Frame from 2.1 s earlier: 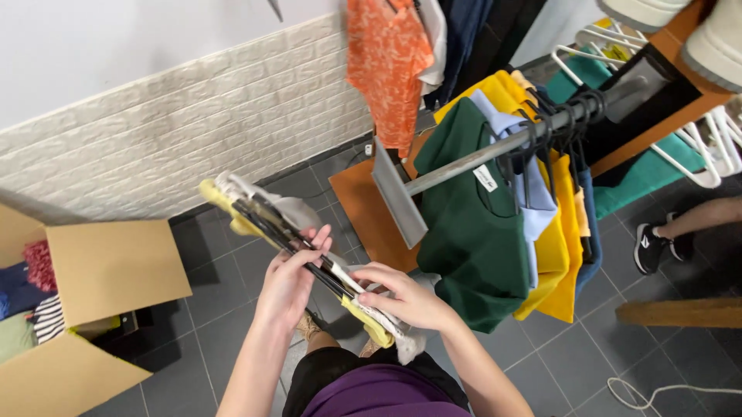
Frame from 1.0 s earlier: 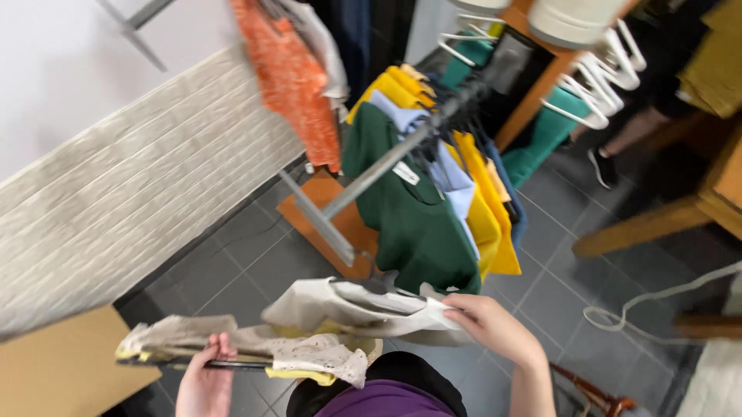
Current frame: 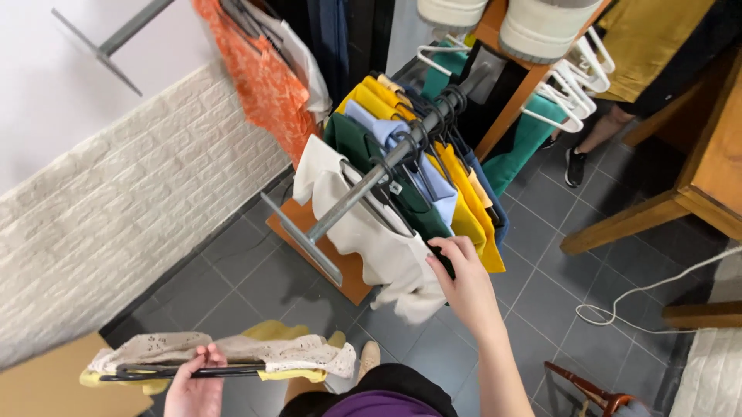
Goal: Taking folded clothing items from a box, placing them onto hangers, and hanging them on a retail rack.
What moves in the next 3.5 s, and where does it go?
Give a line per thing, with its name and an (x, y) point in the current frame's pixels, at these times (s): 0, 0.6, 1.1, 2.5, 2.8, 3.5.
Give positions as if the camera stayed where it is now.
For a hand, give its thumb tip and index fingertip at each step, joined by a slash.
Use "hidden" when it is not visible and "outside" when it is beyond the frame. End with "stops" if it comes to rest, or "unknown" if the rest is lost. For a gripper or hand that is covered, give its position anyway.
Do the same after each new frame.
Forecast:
light beige T-shirt on hanger: (371, 241) (404, 247) stops
cream lace top on hanger: (226, 350) (178, 253) (98, 193) (195, 46) (178, 29) (178, 29)
pale yellow top on hanger: (215, 372) (158, 270) (96, 218) (133, 162) (169, 155) (225, 143)
left hand: (201, 358)/(201, 352) (196, 263)/(209, 257) (137, 224)/(151, 208) (152, 163)/(153, 156) (184, 153)/(191, 147) (212, 153)/(232, 149)
right hand: (429, 261)/(430, 245) (241, 297)/(235, 292) (184, 228)/(181, 222) (237, 33)/(237, 25) (226, 60)/(223, 57) (254, 136)/(256, 135)

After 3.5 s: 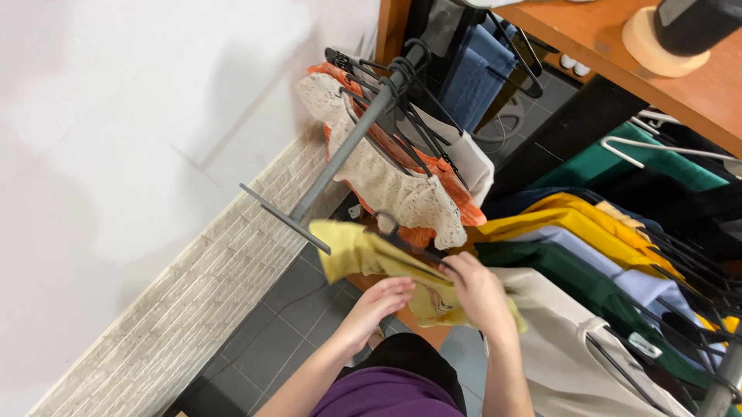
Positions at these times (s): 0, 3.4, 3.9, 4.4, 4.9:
pale yellow top on hanger: (406, 276) hidden hidden (380, 260) (380, 260)

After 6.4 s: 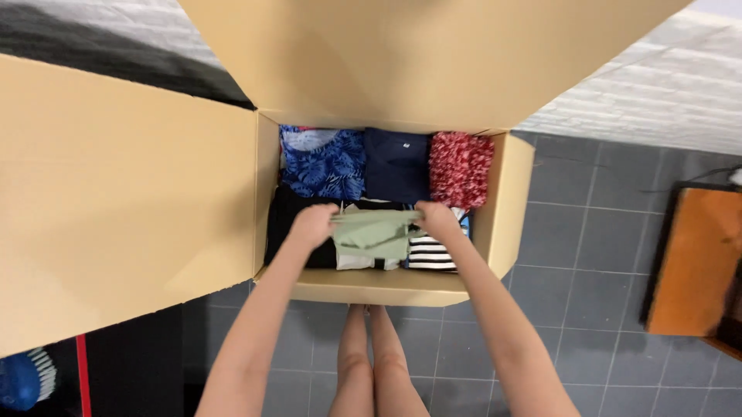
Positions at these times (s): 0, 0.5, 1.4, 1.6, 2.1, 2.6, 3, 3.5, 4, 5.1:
sage green sleeveless top: (374, 232) (368, 159) outside outside outside outside outside outside outside outside
left hand: (334, 225)/(339, 215) (296, 185)/(299, 186) outside outside outside outside outside outside outside outside
right hand: (417, 221)/(416, 210) (462, 193)/(467, 162) outside outside outside outside outside outside outside outside

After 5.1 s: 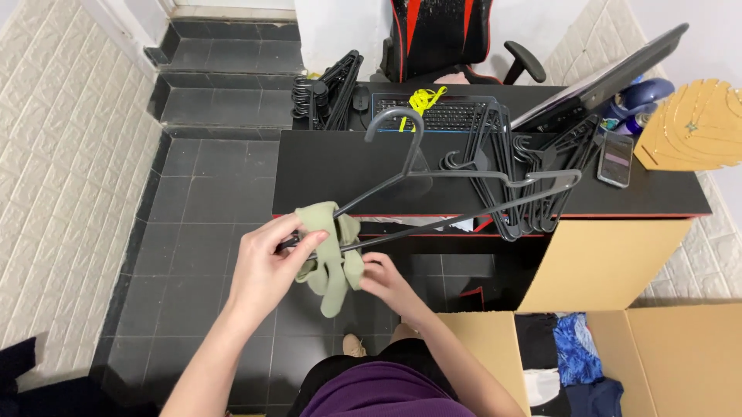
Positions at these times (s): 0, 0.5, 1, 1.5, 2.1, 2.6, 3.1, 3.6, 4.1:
sage green sleeveless top: (329, 257) (346, 266) (370, 260) (357, 251) (367, 280) (385, 273) (384, 268) (378, 219) (355, 173)
black plastic hanger: (423, 199) (335, 224) (359, 242) (355, 237) (365, 244) (394, 243) (398, 233) (396, 159) (366, 123)
left hand: (319, 238)/(316, 230) (254, 248)/(245, 236) (288, 256)/(287, 252) (279, 252)/(282, 251) (289, 256)/(289, 255) (295, 263)/(300, 247) (298, 261)/(279, 214) (310, 240)/(312, 237) (286, 189)/(290, 192)
right hand: (357, 282)/(360, 260) (458, 234)/(464, 240) (458, 213)/(450, 212) (454, 231)/(457, 216) (451, 254)/(448, 234) (481, 260)/(479, 249) (494, 256)/(497, 242) (476, 168)/(480, 160) (415, 120)/(414, 118)

